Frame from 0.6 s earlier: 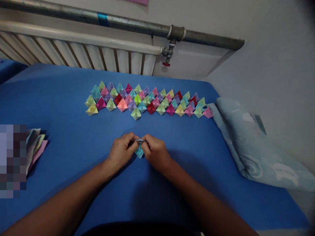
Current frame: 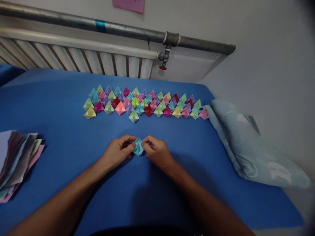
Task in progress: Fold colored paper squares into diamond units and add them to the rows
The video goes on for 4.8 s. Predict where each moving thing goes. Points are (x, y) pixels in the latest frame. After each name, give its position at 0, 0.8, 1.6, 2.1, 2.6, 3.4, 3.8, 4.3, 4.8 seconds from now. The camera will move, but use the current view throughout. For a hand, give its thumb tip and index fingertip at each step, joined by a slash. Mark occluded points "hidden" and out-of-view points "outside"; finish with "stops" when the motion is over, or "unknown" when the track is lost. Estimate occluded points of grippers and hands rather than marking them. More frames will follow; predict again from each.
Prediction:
left hand: (137, 145)/(139, 143) (136, 145)/(138, 146) (126, 150)/(136, 151) (127, 151)/(135, 153) (129, 151)/(134, 152) (128, 152)/(134, 150) (137, 159)/(130, 151) (127, 150)/(128, 143) (130, 153)/(126, 154)
right hand: (143, 143)/(142, 147) (143, 144)/(143, 148) (147, 153)/(138, 152) (146, 151)/(139, 153) (146, 152)/(138, 152) (148, 150)/(139, 149) (146, 145)/(134, 141) (152, 147)/(139, 136) (147, 147)/(139, 147)

